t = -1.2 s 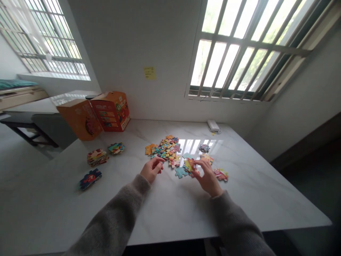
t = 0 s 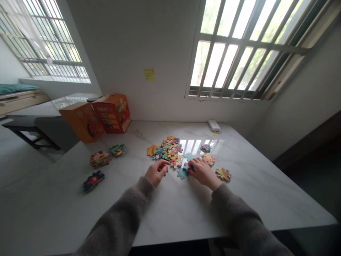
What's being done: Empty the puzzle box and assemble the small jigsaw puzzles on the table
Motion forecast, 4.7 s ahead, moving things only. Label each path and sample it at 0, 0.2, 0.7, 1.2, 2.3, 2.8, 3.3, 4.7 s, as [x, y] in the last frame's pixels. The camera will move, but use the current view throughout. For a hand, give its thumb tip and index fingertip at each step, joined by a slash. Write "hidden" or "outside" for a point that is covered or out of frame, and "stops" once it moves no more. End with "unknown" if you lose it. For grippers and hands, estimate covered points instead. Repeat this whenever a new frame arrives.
red, teal and navy puzzle piece: [188, 167] [189, 169] [182, 162] [172, 164] [112, 172] [76, 183] [67, 192] [90, 179]
left hand: [168, 167]/[170, 166] [168, 168]/[170, 167] [175, 173]/[175, 163] [171, 170]/[169, 157] [116, 175]/[110, 169] [83, 182]/[74, 179] [66, 201]/[67, 182] [92, 175]/[95, 174]
right hand: [189, 170]/[190, 169] [188, 171]/[187, 169] [179, 168]/[175, 158] [178, 159]/[176, 161] [169, 171]/[167, 170] [180, 162]/[177, 161] [177, 164]/[175, 164] [176, 166]/[173, 166]

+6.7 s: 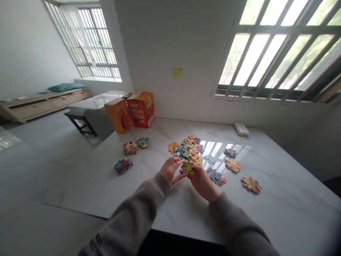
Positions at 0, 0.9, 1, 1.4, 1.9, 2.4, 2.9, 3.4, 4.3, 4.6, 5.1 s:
yellow-green puzzle piece with teal back: [188, 168] [182, 167] [181, 170] [182, 169] [191, 168] [249, 182] [252, 184] stops
dark blue puzzle piece with yellow streak: [212, 174] [212, 174] [212, 174] [212, 174] [212, 174] [212, 174] [212, 174] [206, 172] [198, 162] [186, 164] [186, 163]
left hand: [186, 176]/[185, 160] [176, 166]/[180, 160] [177, 167]/[180, 162] [178, 166]/[180, 164] [178, 166]/[181, 164] [181, 171]/[185, 170] [181, 171]/[185, 170] [181, 172]/[184, 171] [184, 169]/[185, 164] [183, 165]/[184, 156] [184, 169]/[182, 156]
right hand: [193, 164]/[185, 164] [185, 173]/[185, 165] [186, 175]/[184, 169] [186, 176]/[184, 166] [194, 176]/[193, 167] [256, 188]/[259, 185] [219, 178]/[217, 175] [206, 175]/[204, 170] [200, 162]/[202, 164] [186, 167]/[187, 170] [192, 166]/[192, 170]

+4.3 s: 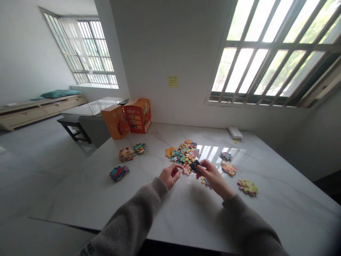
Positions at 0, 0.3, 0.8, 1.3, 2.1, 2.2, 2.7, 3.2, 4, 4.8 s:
dark blue puzzle piece with yellow streak: [195, 166] [183, 169] [184, 168] [183, 169] [183, 169] [182, 170] [183, 170] [150, 167] [113, 169] [120, 172]
left hand: [181, 174]/[183, 169] [180, 170]/[181, 161] [181, 174]/[180, 161] [181, 176]/[181, 164] [181, 176]/[180, 163] [181, 177]/[180, 164] [181, 177]/[179, 165] [149, 174]/[144, 166] [113, 174]/[108, 168] [158, 183]/[160, 179]
right hand: [197, 166]/[199, 169] [184, 172]/[185, 175] [189, 170]/[190, 175] [190, 172]/[189, 166] [190, 171]/[189, 169] [189, 172]/[189, 170] [189, 172]/[189, 170] [187, 176]/[184, 171] [185, 181]/[181, 176] [191, 170]/[188, 168]

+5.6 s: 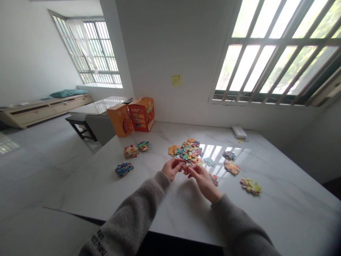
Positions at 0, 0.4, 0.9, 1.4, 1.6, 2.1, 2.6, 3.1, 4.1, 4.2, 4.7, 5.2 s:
pink patterned puzzle piece: [186, 168] [181, 170] [219, 160] [237, 155] [242, 160] [242, 162] [251, 181] stops
blue and orange puzzle piece: [214, 180] [214, 180] [214, 180] [214, 180] [214, 180] [214, 180] [214, 180] [212, 178] [190, 167] [188, 168] [188, 168] [229, 154]
left hand: [184, 165]/[183, 161] [183, 164]/[180, 164] [182, 166]/[182, 164] [183, 168]/[184, 167] [184, 169]/[185, 168] [184, 169]/[185, 169] [185, 170]/[186, 169] [185, 171]/[186, 169] [187, 167]/[186, 161] [185, 165]/[183, 162] [187, 167]/[183, 166] [183, 165]/[182, 160]
right hand: [188, 167]/[191, 172] [185, 178]/[182, 172] [220, 163]/[221, 160] [240, 161]/[241, 155] [244, 167]/[244, 161] [245, 169]/[245, 163] [255, 186]/[255, 181] [217, 182]/[215, 177] [192, 167]/[193, 169] [191, 168]/[191, 171] [188, 178]/[185, 173] [227, 152]/[230, 153]

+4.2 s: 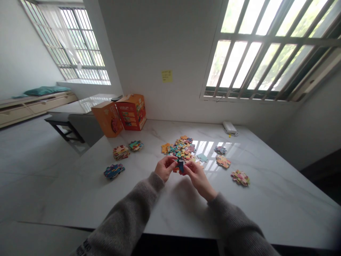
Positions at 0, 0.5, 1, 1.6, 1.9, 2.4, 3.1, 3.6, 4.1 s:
blue and orange puzzle piece: [181, 166] [180, 167] [221, 149] stops
dark red puzzle piece with teal back: [202, 157] [202, 157] [202, 157] [204, 156] [204, 153] [181, 164] [181, 163] [180, 162] [169, 157]
left hand: [178, 163]/[176, 160] [180, 164]/[176, 164] [176, 163]/[176, 158] [177, 164]/[177, 162] [178, 165]/[178, 163] [178, 163]/[178, 158] [177, 165]/[178, 157] [177, 165]/[175, 154] [168, 163]/[167, 153]
right hand: [184, 166]/[185, 169] [182, 175]/[178, 171] [219, 147]/[222, 148] [202, 158]/[203, 150] [203, 155]/[202, 155] [186, 163]/[180, 162] [184, 164]/[188, 163] [185, 162]/[185, 159] [184, 164]/[183, 160]

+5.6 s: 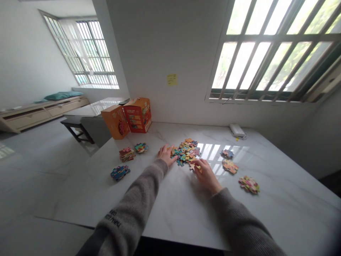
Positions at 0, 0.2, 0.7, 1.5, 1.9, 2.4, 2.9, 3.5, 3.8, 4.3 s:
navy and green puzzle piece with orange back: [170, 150] [169, 151] [168, 154] [186, 163] [187, 163] [187, 165] [152, 169] [114, 173] stops
left hand: [177, 157]/[174, 147] [177, 157]/[175, 150] [174, 156]/[172, 153] [184, 160]/[183, 158] [186, 169]/[185, 157] [186, 171]/[185, 159] [153, 172]/[150, 163] [118, 175]/[112, 171] [130, 175]/[130, 169] [166, 165]/[167, 163]
right hand: [196, 167]/[191, 164] [196, 167]/[191, 164] [194, 167]/[190, 164] [190, 165]/[191, 164] [191, 165]/[193, 166] [190, 170]/[188, 164] [190, 172]/[186, 165] [187, 175]/[182, 169] [173, 178]/[170, 174] [175, 176]/[172, 175]

